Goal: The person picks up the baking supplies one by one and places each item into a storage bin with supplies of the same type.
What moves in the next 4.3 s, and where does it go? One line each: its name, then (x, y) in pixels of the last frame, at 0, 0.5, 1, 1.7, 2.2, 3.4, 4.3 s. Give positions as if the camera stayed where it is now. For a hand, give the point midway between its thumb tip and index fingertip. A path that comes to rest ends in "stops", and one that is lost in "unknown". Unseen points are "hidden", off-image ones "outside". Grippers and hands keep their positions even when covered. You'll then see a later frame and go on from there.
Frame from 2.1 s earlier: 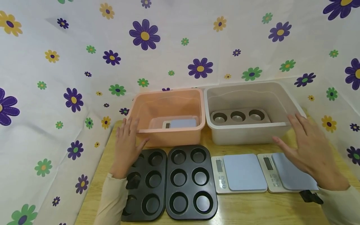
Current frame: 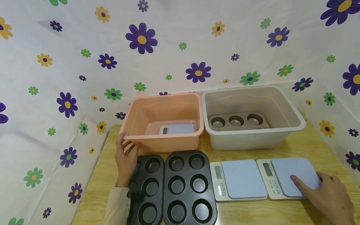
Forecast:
white digital kitchen scale with pale blue platform: (289, 178) (291, 177) (292, 177) (297, 173) hidden (252, 134) (216, 110)
right hand: (305, 176) (309, 172) (312, 172) (319, 173) unknown

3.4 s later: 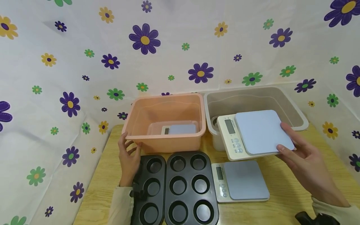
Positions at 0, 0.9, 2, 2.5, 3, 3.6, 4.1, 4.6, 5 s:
white digital kitchen scale with pale blue platform: (255, 134) (219, 110) (180, 107) (173, 109) (173, 117) (177, 125) stops
right hand: (279, 136) (239, 110) (196, 102) (186, 103) (183, 107) (194, 104) (210, 106) (225, 115) (239, 125)

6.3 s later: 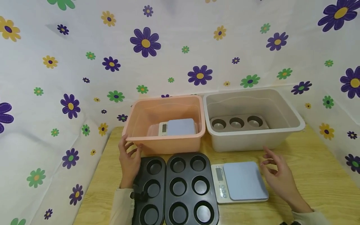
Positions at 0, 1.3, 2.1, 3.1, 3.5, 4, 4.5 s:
white digital kitchen scale with pale blue platform: (239, 182) (239, 182) (240, 180) (244, 171) (238, 162) (225, 140) (211, 121)
right hand: (260, 154) (255, 173) (251, 171) (258, 164) (254, 156) (242, 136) (227, 115)

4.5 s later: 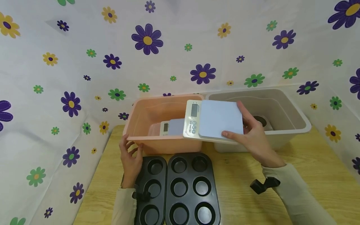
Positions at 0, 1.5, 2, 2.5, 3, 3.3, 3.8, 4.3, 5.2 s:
white digital kitchen scale with pale blue platform: (214, 121) (175, 113) (175, 117) (175, 124) stops
left hand: (138, 138) (138, 138) (138, 138) (139, 137) (138, 138) (138, 138) (139, 137) (134, 141) (132, 161)
right hand: (230, 116) (185, 105) (182, 108) (199, 98) (219, 99) (223, 100) (237, 101) (251, 103) (284, 106)

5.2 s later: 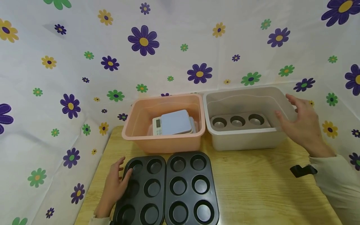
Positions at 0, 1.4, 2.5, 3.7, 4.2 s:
left hand: (131, 161) (129, 176) (130, 177) (127, 180) (124, 190)
right hand: (280, 104) (298, 115) (286, 127) stops

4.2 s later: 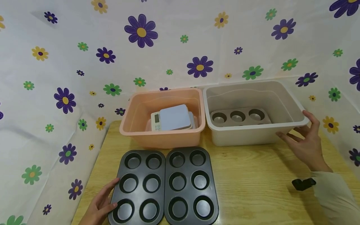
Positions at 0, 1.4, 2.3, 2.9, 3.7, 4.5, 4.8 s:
black six-cup muffin tin: (139, 185) (137, 186) (142, 182) (153, 169) (177, 145) (206, 121) (220, 113)
left hand: (123, 186) (118, 187) (117, 172) (129, 153) (155, 124) (187, 98) (201, 89)

